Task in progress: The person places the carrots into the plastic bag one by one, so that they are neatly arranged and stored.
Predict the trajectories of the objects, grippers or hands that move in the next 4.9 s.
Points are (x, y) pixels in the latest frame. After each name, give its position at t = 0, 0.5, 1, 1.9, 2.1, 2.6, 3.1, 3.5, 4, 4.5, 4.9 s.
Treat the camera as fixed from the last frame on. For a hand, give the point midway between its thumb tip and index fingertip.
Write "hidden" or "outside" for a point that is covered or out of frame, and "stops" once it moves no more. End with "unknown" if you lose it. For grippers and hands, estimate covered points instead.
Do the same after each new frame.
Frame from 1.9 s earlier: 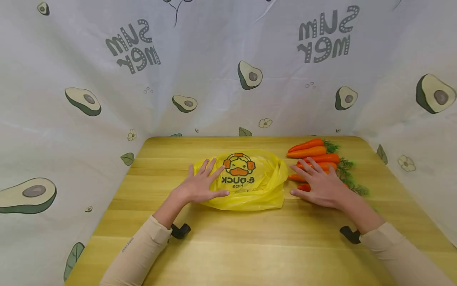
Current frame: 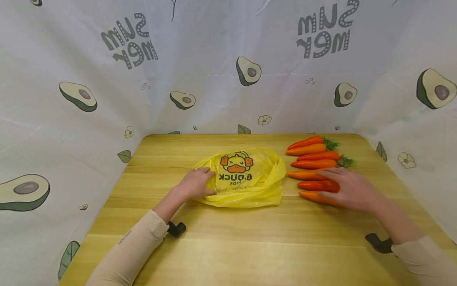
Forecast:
orange carrot: (320, 197) (320, 197) (321, 197) (321, 194) (321, 194) (320, 192) (313, 187) (301, 181) (282, 173) (268, 168) (255, 168)
right hand: (325, 185) (327, 195) (328, 200) (329, 194) (329, 194) (329, 193) (325, 189) (312, 181) (291, 176) (280, 169) (266, 169)

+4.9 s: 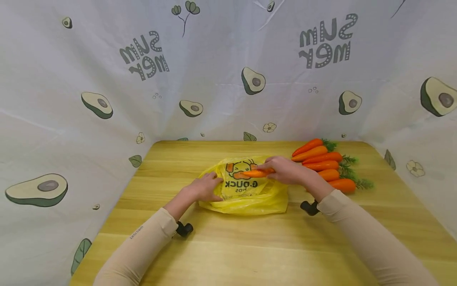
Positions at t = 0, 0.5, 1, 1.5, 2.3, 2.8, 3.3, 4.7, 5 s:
orange carrot: (258, 173) (248, 173) (245, 172) (245, 167) (248, 164) (249, 164) stops
right hand: (269, 174) (258, 172) (254, 172) (254, 167) (258, 164) (261, 164) (260, 165) (294, 170) (303, 171)

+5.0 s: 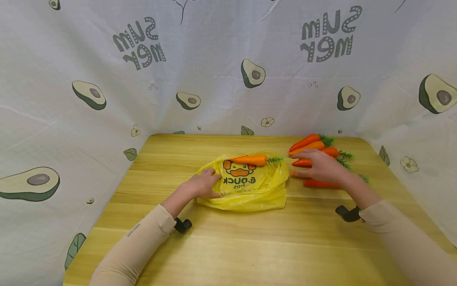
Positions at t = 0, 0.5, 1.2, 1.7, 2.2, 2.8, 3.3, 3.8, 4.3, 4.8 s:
red-orange carrot: (326, 184) (326, 184) (326, 184) (326, 184) (326, 184) (327, 185) (324, 183) (318, 178) (310, 172) (296, 167)
right hand: (302, 167) (316, 171) (330, 177) (335, 180) (338, 184) (340, 185) (337, 184) (332, 180) (321, 173) (308, 168)

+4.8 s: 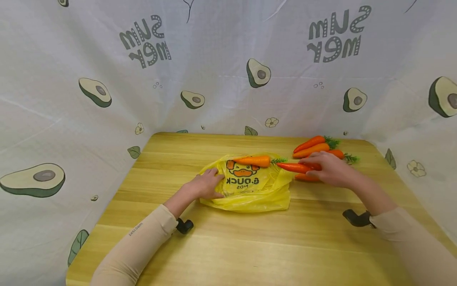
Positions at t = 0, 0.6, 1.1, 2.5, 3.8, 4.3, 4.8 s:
red-orange carrot: (301, 168) (286, 164) (272, 164) (249, 167) stops
right hand: (313, 169) (297, 166) (284, 166) (261, 168) stops

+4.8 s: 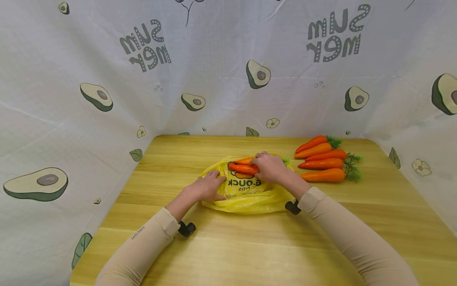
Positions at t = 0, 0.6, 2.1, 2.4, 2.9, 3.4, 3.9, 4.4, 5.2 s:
right hand: (261, 171) (262, 170) (282, 158) (293, 157) (309, 160) (323, 163) (327, 169) (329, 175) (334, 179)

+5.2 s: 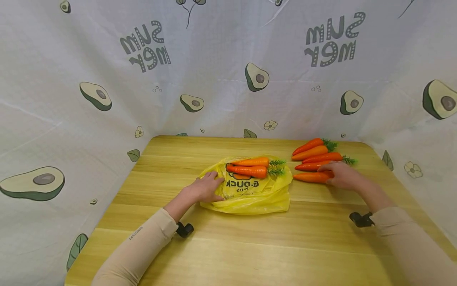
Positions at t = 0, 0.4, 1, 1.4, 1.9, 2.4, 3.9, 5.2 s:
orange carrot: (316, 177) (317, 178) (317, 174) (313, 170) (303, 168) (293, 168) (263, 173) (252, 176)
right hand: (329, 179) (329, 180) (333, 177) (328, 173) (317, 170) (307, 170) (277, 173) (263, 179)

